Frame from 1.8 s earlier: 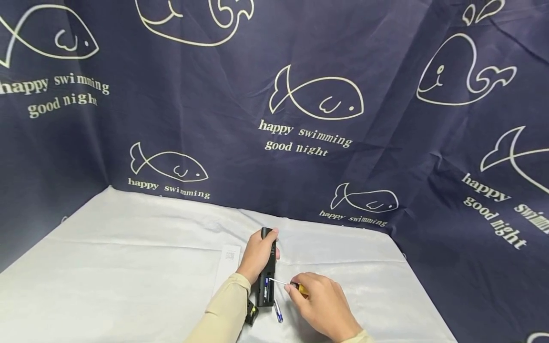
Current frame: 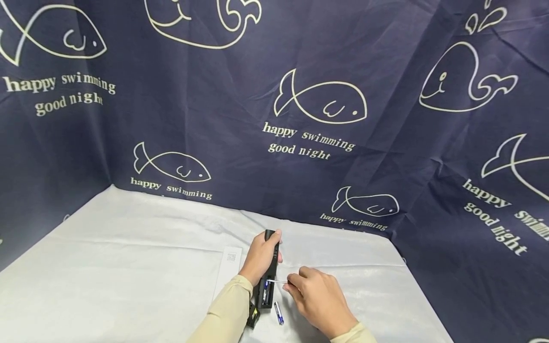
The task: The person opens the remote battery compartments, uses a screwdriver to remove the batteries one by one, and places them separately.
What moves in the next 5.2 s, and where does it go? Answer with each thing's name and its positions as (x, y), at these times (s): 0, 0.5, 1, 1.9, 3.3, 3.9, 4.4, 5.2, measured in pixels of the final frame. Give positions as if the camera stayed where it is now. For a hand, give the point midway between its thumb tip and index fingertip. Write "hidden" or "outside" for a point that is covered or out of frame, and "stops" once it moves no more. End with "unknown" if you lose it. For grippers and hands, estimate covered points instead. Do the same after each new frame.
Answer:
yellow-handled screwdriver: (298, 285) (297, 287) (298, 289) (299, 291) (306, 292) (310, 295) (313, 300) (317, 306)
blue and silver battery: (266, 291) (266, 292) (266, 293) (268, 296) (272, 293) (275, 293) (277, 295) (279, 298)
right hand: (294, 290) (296, 291) (296, 293) (298, 296) (304, 298) (306, 299) (311, 302) (315, 310)

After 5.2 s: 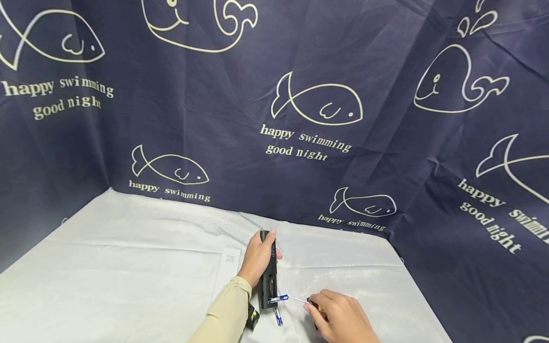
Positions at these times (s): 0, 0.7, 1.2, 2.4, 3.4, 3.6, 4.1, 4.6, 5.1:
yellow-handled screwdriver: (316, 306) (316, 305) (317, 305) (323, 303) (344, 290) (347, 290) (350, 294) (350, 300) (349, 303)
blue and silver battery: (278, 299) (279, 299) (290, 330) stops
right hand: (313, 310) (315, 310) (315, 309) (314, 304) (337, 289) (342, 288) (347, 289) (348, 292) (348, 294)

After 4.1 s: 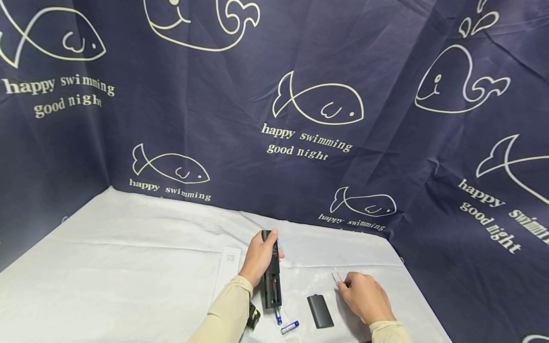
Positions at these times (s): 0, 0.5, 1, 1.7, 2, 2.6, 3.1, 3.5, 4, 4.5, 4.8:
black remote control: (272, 270) (272, 270) (277, 274) (294, 281) (296, 284) (298, 287) stops
left hand: (282, 235) (283, 235) (289, 239) (300, 250) (300, 250) (301, 260) (304, 258) (303, 253) (271, 248) (247, 245) (238, 248)
right hand: (347, 288) (349, 291) (348, 294) (346, 294) (346, 294) (346, 294) (346, 294) (346, 294) (346, 294) (343, 285) (329, 283)

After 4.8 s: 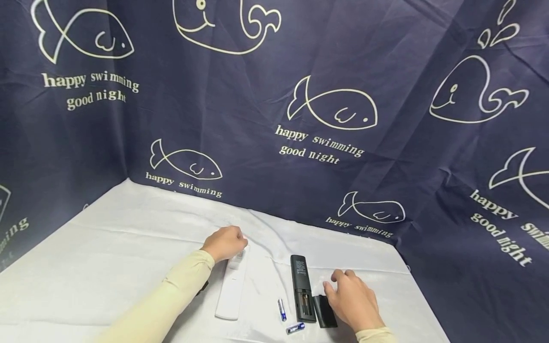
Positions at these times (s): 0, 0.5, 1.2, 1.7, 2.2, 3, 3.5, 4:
white remote control: (232, 282) (232, 282) (234, 281) (236, 278) (242, 280) (272, 273) (280, 269) (280, 265)
white battery cover: (229, 299) (229, 299) (231, 300) (233, 297) (237, 299) (270, 295) (281, 291) (280, 288)
left hand: (248, 244) (247, 248) (253, 254) (253, 253) (264, 255) (290, 236) (294, 233) (291, 226)
right hand: (335, 284) (320, 280) (303, 276) (295, 280) (286, 283) (283, 287) (286, 280) (289, 277)

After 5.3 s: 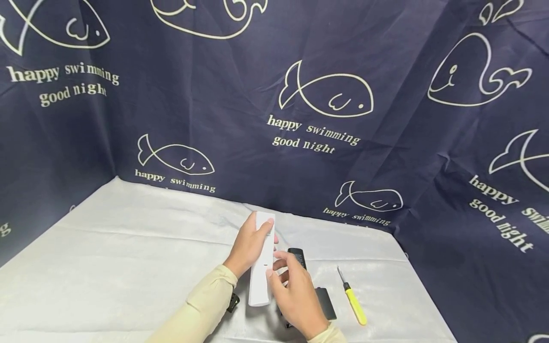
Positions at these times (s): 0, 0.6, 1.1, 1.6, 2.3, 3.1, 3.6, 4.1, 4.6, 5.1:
white remote control: (262, 259) (259, 261) (260, 264) (262, 263) (263, 265) (254, 257) (249, 252) (245, 249) stops
white battery cover: (261, 284) (257, 285) (257, 290) (256, 290) (258, 291) (260, 286) (256, 297) (255, 304) (254, 310) (253, 313)
left hand: (276, 220) (274, 223) (278, 227) (282, 228) (282, 229) (272, 221) (264, 214) (261, 211) stops
right hand: (275, 264) (268, 274) (265, 278) (268, 279) (272, 278) (271, 277) (266, 285) (264, 290) (262, 297) (261, 300)

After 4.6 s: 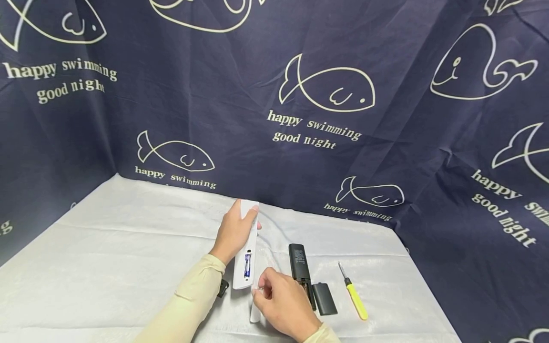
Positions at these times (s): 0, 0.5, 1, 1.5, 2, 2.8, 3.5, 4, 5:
white remote control: (246, 246) (246, 246) (246, 246) (246, 247) (247, 247) (246, 247) (243, 245) (240, 245) (236, 241)
left hand: (261, 208) (261, 208) (261, 208) (261, 210) (262, 210) (262, 211) (258, 208) (255, 208) (250, 202)
right hand: (263, 293) (262, 296) (262, 294) (271, 285) (286, 273) (315, 264) (340, 266) (346, 270) (353, 282)

